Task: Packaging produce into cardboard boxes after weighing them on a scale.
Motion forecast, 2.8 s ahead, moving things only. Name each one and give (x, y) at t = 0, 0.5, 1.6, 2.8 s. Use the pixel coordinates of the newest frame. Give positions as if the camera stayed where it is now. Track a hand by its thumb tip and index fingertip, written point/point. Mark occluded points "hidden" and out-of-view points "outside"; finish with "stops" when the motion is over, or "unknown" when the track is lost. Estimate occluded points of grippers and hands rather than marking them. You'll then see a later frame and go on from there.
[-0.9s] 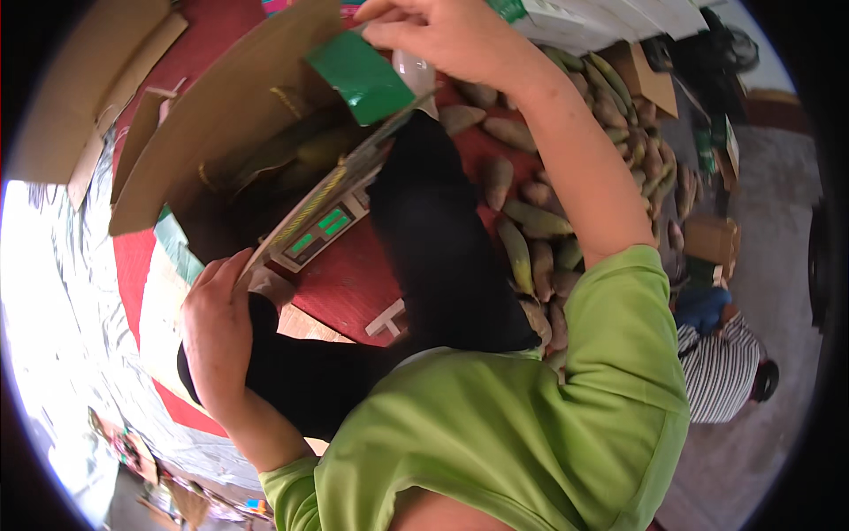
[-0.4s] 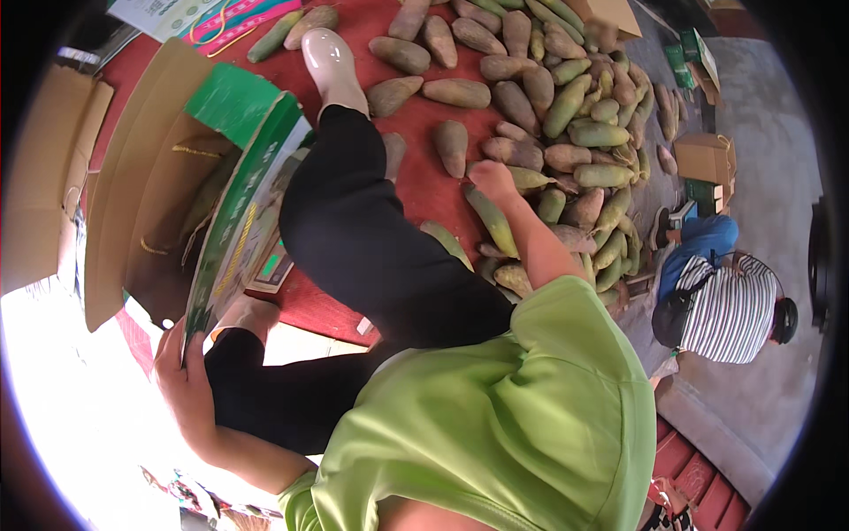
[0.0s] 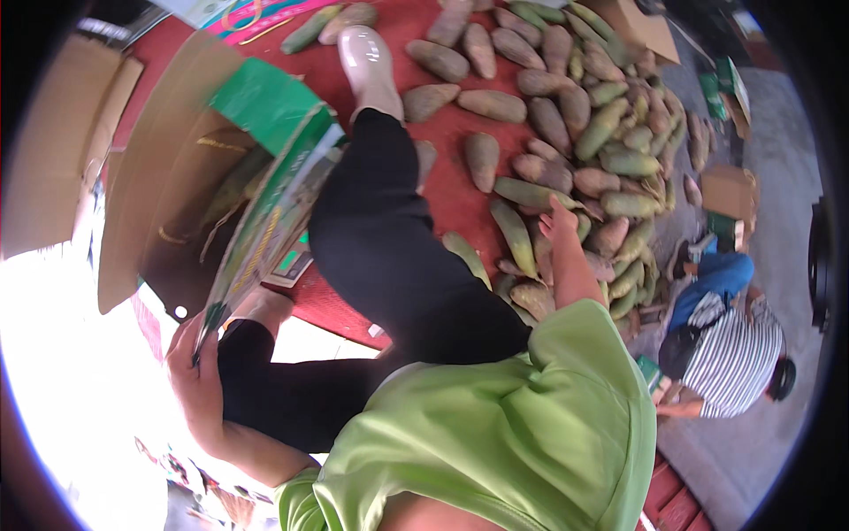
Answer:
green-printed cardboard box: (219, 192) (210, 215) (194, 236) (220, 204)
long green radish: (532, 194) (527, 178) (225, 206) (225, 206)
left hand: (209, 334)/(207, 314) (228, 339)/(217, 310) (225, 333)/(215, 311) (213, 335)/(199, 318)
right hand: (551, 195)/(553, 205) (542, 171)/(556, 168) (224, 140)/(216, 98) (486, 154)/(514, 141)

